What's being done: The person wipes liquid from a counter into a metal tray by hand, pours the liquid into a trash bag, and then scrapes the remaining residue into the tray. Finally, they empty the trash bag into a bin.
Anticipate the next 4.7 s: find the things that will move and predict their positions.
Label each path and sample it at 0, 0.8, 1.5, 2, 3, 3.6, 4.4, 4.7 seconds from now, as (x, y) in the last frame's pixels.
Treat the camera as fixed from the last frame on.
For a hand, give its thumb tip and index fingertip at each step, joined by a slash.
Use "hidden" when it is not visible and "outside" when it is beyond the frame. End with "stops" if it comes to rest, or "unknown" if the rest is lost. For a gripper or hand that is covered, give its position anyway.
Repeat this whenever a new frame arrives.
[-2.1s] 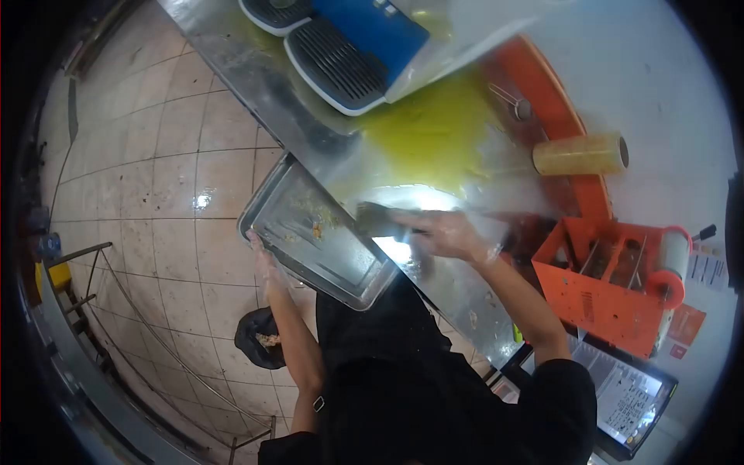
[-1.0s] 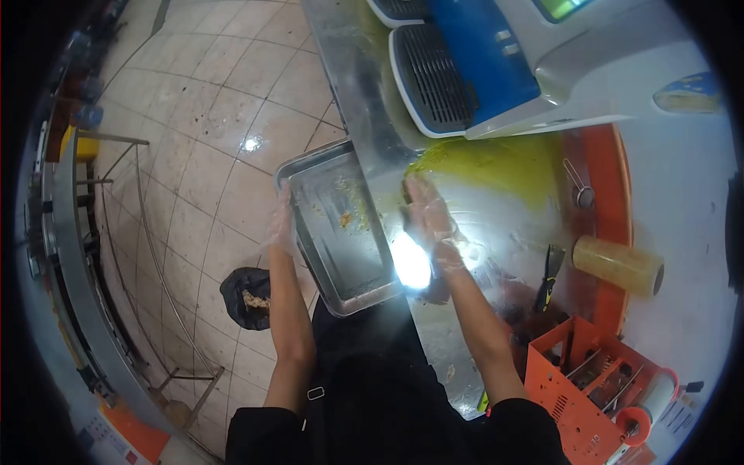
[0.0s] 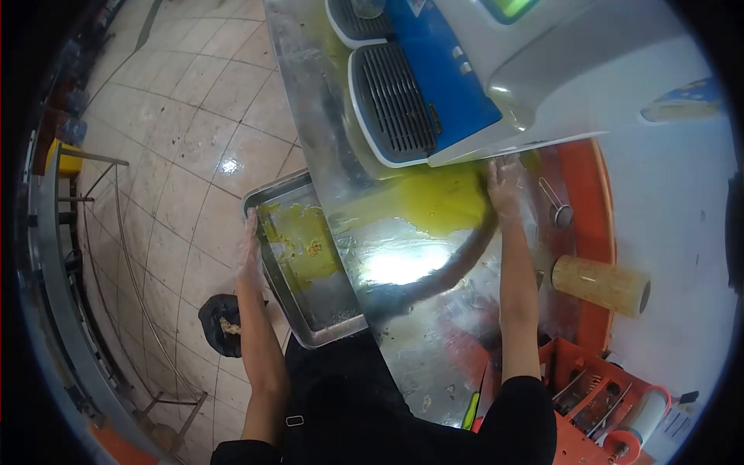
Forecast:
left hand: (249, 213)/(256, 221) (256, 206)/(263, 213) (259, 206)/(269, 209) (261, 204)/(275, 208) (265, 209)/(265, 208) (270, 204)/(277, 203) stops
right hand: (492, 167)/(502, 152) (325, 251)/(318, 225) (456, 241)/(463, 215) (339, 274)/(335, 247) (508, 170)/(517, 157) (404, 201)/(406, 178) (472, 224)/(475, 201) (370, 272)/(370, 245)

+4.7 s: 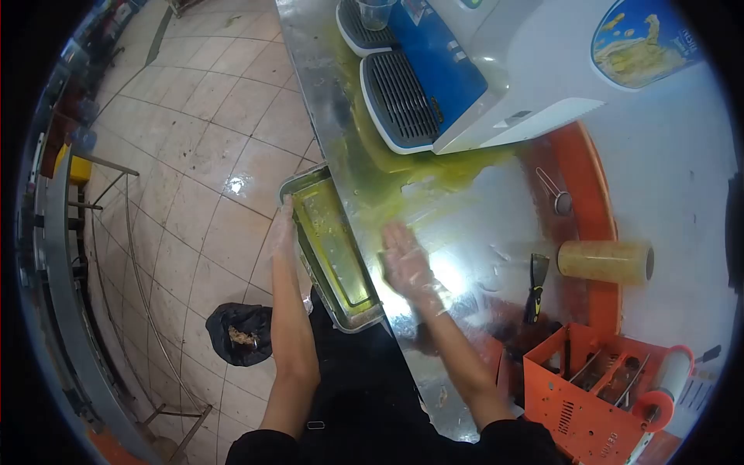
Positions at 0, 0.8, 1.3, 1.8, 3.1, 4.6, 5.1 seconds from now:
left hand: (288, 195)/(297, 202) (288, 195)/(285, 208) (289, 195)/(289, 209) (278, 202)/(280, 213) (282, 210)/(296, 216) (283, 219)/(291, 227) (281, 215)/(294, 222)
right hand: (386, 253)/(385, 228) (483, 153)/(485, 148) (387, 218)/(382, 192) (377, 154)/(379, 129) (399, 258)/(409, 230) (432, 173)/(436, 156) (348, 241)/(344, 214)

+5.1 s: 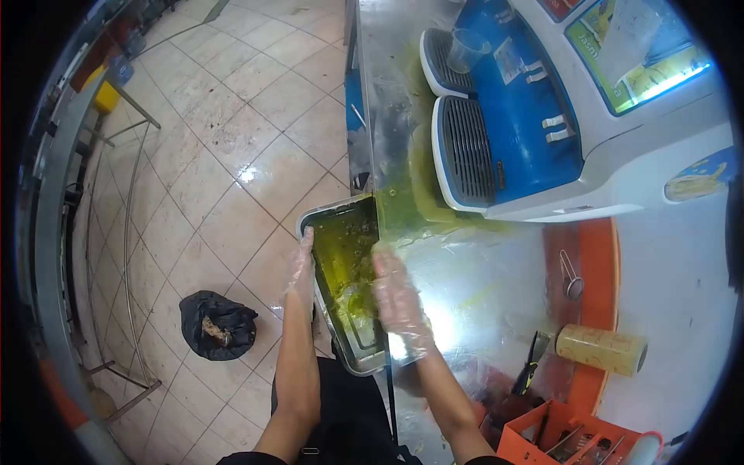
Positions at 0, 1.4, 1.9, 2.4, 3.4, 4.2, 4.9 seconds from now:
left hand: (308, 230)/(315, 239) (309, 231)/(307, 240) (318, 224)/(326, 227) (318, 225)/(324, 229) (308, 227)/(313, 236) (312, 225)/(325, 228) (308, 222)/(321, 224)
right hand: (382, 283)/(383, 253) (483, 226)/(488, 213) (398, 278)/(401, 241) (437, 183)/(440, 173) (456, 328)/(483, 308) (509, 285)/(493, 261) (350, 268)/(360, 231)

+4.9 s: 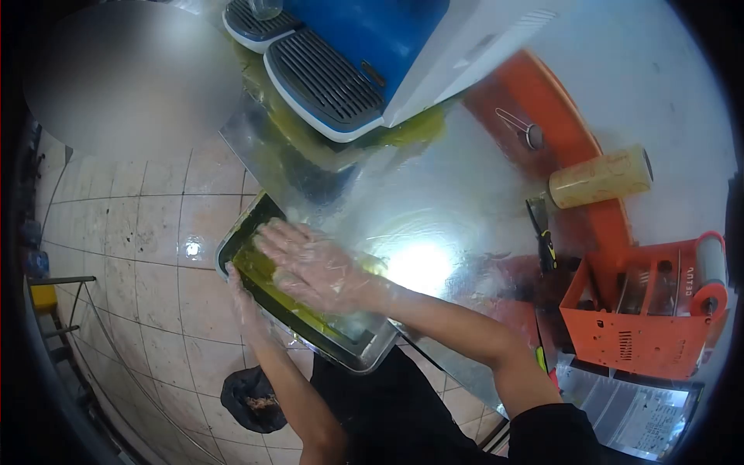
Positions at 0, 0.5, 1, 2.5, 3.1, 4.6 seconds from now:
rectangular metal tray: (302, 293) (300, 288) (298, 282) (301, 287) (277, 303) (299, 387)
right hand: (282, 283)/(263, 240) (431, 108)/(441, 95) (360, 194)/(356, 156) (327, 327)/(302, 300) (353, 343)/(340, 319) (322, 358)/(316, 352)

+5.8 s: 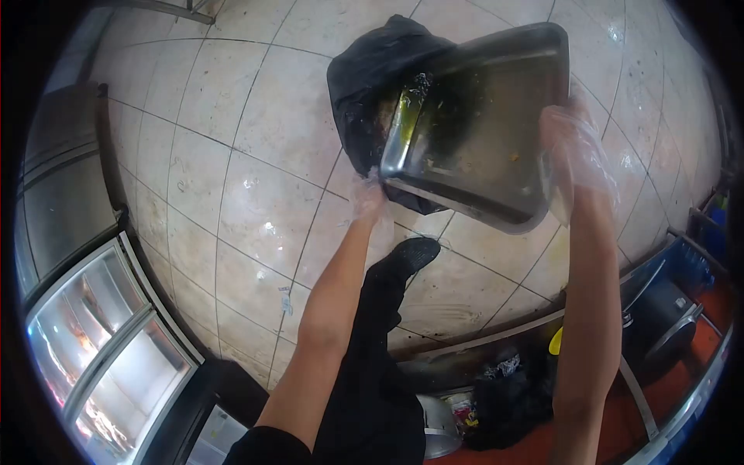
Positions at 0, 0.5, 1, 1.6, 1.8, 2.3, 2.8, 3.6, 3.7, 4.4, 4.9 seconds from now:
rectangular metal tray: (479, 128) (457, 68) (512, 84) (539, 239) (553, 274) (604, 337) (611, 416) (610, 426) (611, 432) (613, 446) (615, 447)
black trash bag: (378, 110) (365, 131) (389, 116) stops
left hand: (370, 171)/(373, 175) (328, 153)/(335, 160) (346, 146)/(352, 159) (337, 164)/(338, 178) (332, 169)/(334, 183) (600, 395)/(589, 345) (615, 435)/(615, 403) (610, 444)/(612, 423) (611, 451)/(615, 428) (609, 460)/(615, 439) (613, 464)/(615, 440)
right hand: (550, 114)/(553, 85) (553, 168)/(515, 52) (624, 215)/(615, 85) (574, 343)/(596, 315) (563, 373)/(584, 346) (544, 389)/(542, 378) outside outside outside/(589, 462) outside outside

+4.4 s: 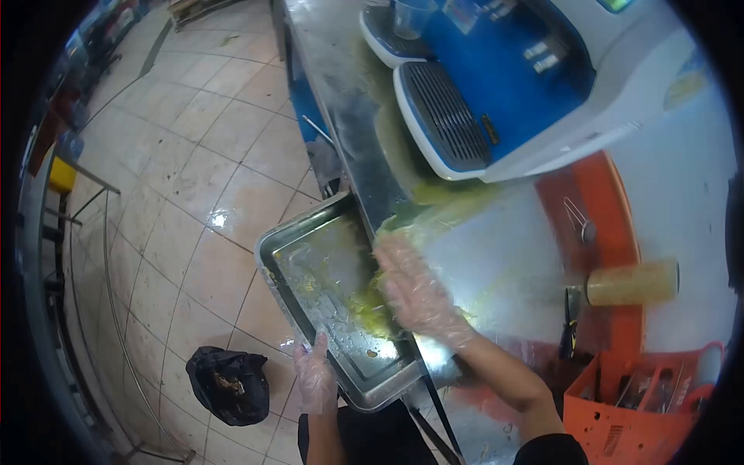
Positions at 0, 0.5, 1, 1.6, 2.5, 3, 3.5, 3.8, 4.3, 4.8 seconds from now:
rectangular metal tray: (339, 302) (341, 299) (338, 294) (337, 300) (347, 304) (350, 304) (346, 300) (346, 297) (347, 297) (355, 314)
left hand: (322, 333)/(313, 323) (322, 331)/(312, 325) (324, 330)/(312, 327) (325, 334)/(316, 326) (327, 337)/(325, 334) (332, 332)/(328, 332) (327, 325)/(324, 317) (330, 324)/(324, 320) (330, 326)/(323, 319) (332, 346)/(331, 348)
right hand: (391, 279)/(387, 245) (514, 203)/(521, 185) (508, 168)/(509, 159) (475, 226)/(468, 192) (446, 187)/(450, 173) (367, 307)/(342, 273) (519, 190)/(523, 173) (473, 215)/(480, 182) (401, 330)/(385, 290) (480, 309)/(494, 275)

